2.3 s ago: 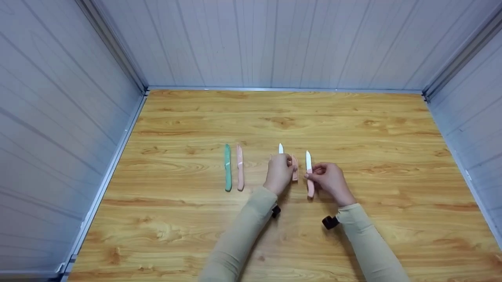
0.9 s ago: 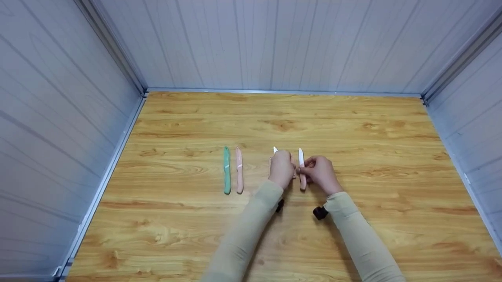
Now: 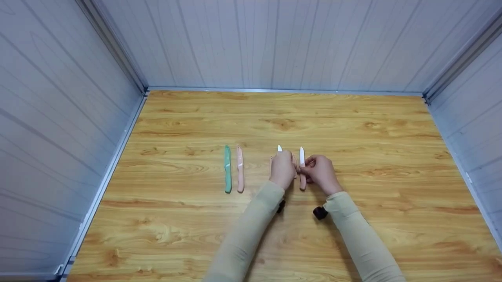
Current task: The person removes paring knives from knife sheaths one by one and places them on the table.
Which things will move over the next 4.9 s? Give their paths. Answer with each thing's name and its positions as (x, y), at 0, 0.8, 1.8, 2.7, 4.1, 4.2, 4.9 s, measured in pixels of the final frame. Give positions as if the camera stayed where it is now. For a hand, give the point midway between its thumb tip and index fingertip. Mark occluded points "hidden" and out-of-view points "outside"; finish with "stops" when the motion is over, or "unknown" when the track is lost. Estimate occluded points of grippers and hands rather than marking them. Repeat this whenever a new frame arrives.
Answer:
left hand: (290, 163) (291, 162) (284, 161) (274, 164) (247, 160) (245, 159) (239, 153)
right hand: (299, 166) (300, 165) (305, 167) (286, 172) unknown

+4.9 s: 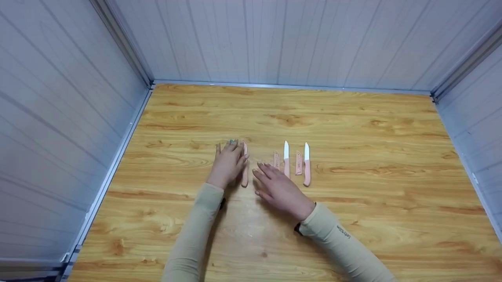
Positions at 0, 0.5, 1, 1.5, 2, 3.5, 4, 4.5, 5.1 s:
pink paring knife with white blade: (246, 170) (246, 170) (246, 170) (246, 170) (245, 163) (247, 164) (249, 163) (252, 162) (255, 161)

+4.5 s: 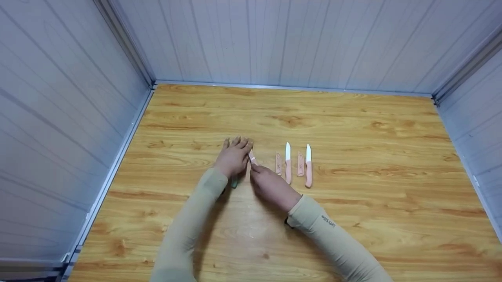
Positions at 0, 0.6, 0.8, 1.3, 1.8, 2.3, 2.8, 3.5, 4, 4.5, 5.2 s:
pink paring knife with white blade: (254, 163) (257, 162) (259, 162) (263, 158) (272, 159) (279, 164) (288, 168) (294, 170) (299, 172) (300, 173) (303, 175)
pink knife sheath: (251, 155) (253, 156) (255, 157) (259, 155) (267, 158) hidden hidden hidden hidden hidden hidden
left hand: (248, 148) (252, 150) (252, 151) (254, 153) (258, 158) (267, 163) (277, 166) (283, 168) (287, 170) (291, 169) (292, 173)
right hand: (249, 174) (254, 173) (255, 172) (269, 170) (278, 173) (280, 174) (293, 169) (297, 169) (301, 170) stops

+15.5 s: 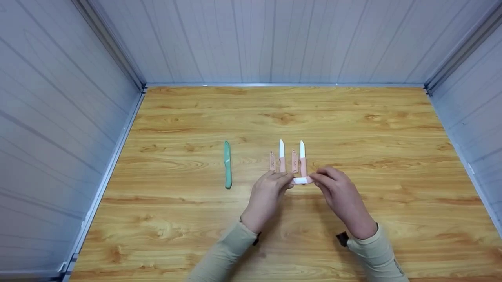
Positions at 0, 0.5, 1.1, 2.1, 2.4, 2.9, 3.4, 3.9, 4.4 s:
pink paring knife with white blade: (308, 180) (309, 179) (310, 178) (313, 180) (314, 180) stops
left hand: (292, 178) (292, 177) (290, 177) (289, 178) (289, 178) (282, 176) (285, 178) (286, 179) (285, 186)
right hand: (310, 177) (310, 177) (312, 176) (313, 178) (315, 178) (322, 176) (323, 177) (321, 180) (314, 180)

